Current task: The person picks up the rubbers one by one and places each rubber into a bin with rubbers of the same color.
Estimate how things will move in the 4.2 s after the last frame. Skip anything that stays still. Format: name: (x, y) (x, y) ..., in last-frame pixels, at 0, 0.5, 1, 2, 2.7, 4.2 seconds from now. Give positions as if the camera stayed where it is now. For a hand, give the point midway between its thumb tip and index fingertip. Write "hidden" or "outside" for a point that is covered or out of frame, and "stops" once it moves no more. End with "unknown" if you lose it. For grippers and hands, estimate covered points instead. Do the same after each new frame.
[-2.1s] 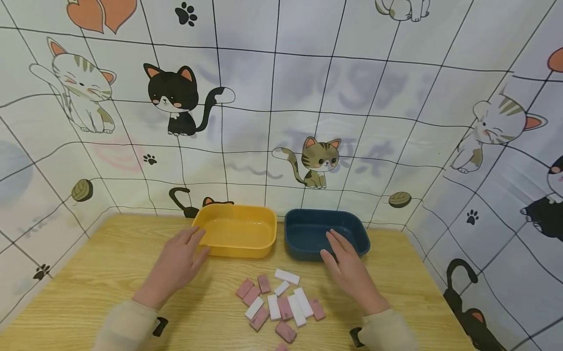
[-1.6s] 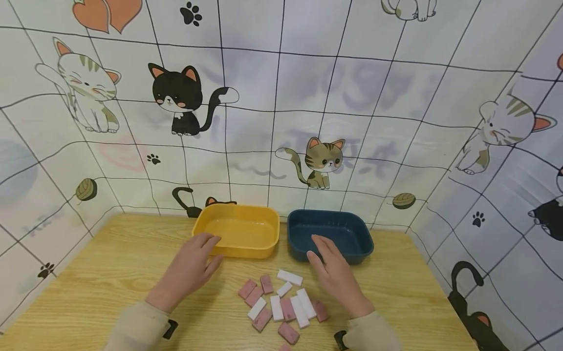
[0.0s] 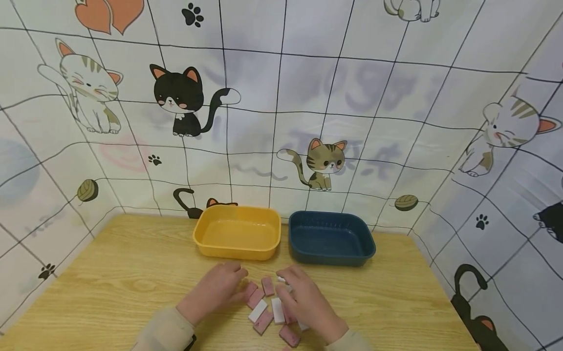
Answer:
pink eraser: (250, 290) (250, 290) (249, 290) (251, 285) (254, 279) (263, 243)
left hand: (249, 287) (250, 297) (250, 295) (254, 285) (254, 282) (262, 247)
right hand: (280, 281) (270, 289) (269, 288) (269, 287) (272, 282) (286, 272)

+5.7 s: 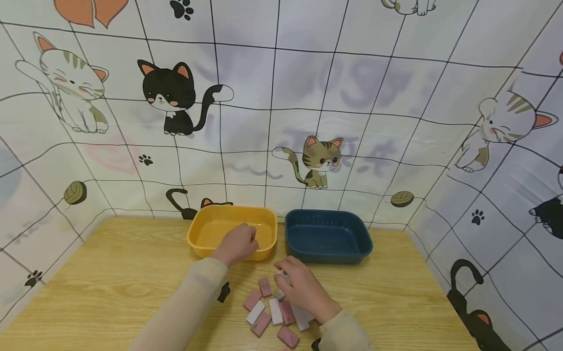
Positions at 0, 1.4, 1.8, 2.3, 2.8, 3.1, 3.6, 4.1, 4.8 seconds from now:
pink eraser: (265, 287) (265, 287) (265, 287) (265, 287) (265, 288) (265, 288) (262, 287) (262, 280) (262, 259)
left hand: (256, 245) (265, 262) (266, 274) (265, 284) (266, 286) (265, 287) (263, 283) (262, 280) (261, 262)
right hand: (278, 270) (289, 276) (289, 283) (285, 292) (278, 298) (277, 299) (275, 298) (274, 295) (277, 287)

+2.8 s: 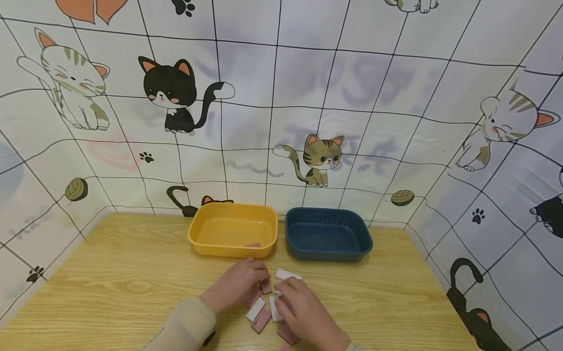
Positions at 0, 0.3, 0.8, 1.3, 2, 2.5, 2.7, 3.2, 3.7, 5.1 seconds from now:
pink eraser: (266, 286) (265, 286) (263, 284) (262, 278) (263, 257) (256, 243) (255, 240) (252, 237) (250, 238) hidden
left hand: (266, 283) (265, 284) (264, 281) (263, 277) (262, 260) (256, 248) (255, 245) stops
right hand: (278, 295) (277, 296) (275, 295) (274, 293) (277, 285) (271, 274) (269, 271) (269, 267) (267, 266) (270, 270)

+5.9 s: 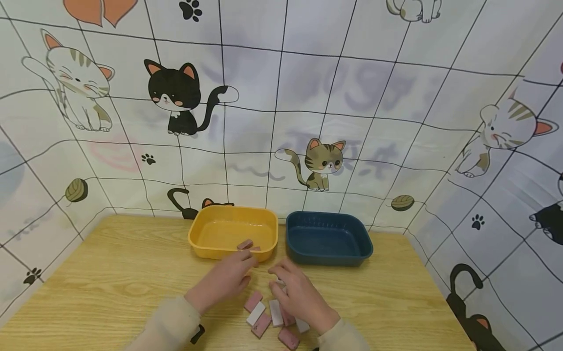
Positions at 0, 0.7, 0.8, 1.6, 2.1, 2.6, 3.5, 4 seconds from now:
pink eraser: (253, 301) (253, 301) (253, 301) (251, 305) (245, 306) (248, 299) (248, 269) (241, 251)
left hand: (256, 272) (262, 290) (263, 292) (253, 303) (247, 301) (247, 300) (247, 275) (239, 258)
right hand: (273, 278) (274, 285) (274, 286) (275, 295) (273, 296) (273, 294) (271, 288) (268, 286)

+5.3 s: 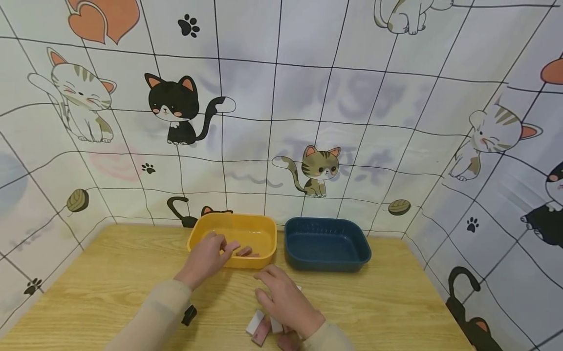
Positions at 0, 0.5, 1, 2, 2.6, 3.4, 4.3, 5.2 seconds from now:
left hand: (233, 251) (233, 249) (231, 251) (241, 248) (252, 259) (257, 286) (262, 320) (265, 343)
right hand: (259, 283) (258, 283) (259, 283) (266, 283) (275, 287) (284, 295) (284, 309) (283, 315)

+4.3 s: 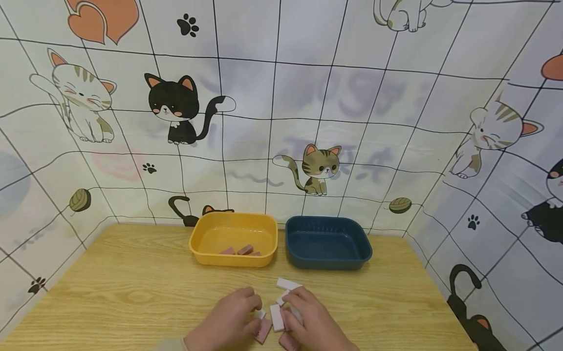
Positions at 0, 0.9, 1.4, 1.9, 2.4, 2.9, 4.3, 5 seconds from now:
pink eraser: (263, 331) (263, 330) (262, 326) (259, 320) (260, 313) (257, 286) (260, 251) (260, 244)
left hand: (263, 318) (266, 341) (261, 332) (262, 322) (262, 311) (258, 290) (261, 254) (262, 246)
right hand: (285, 307) (284, 313) (283, 312) (283, 310) (281, 304) (279, 297) (278, 284) (278, 275)

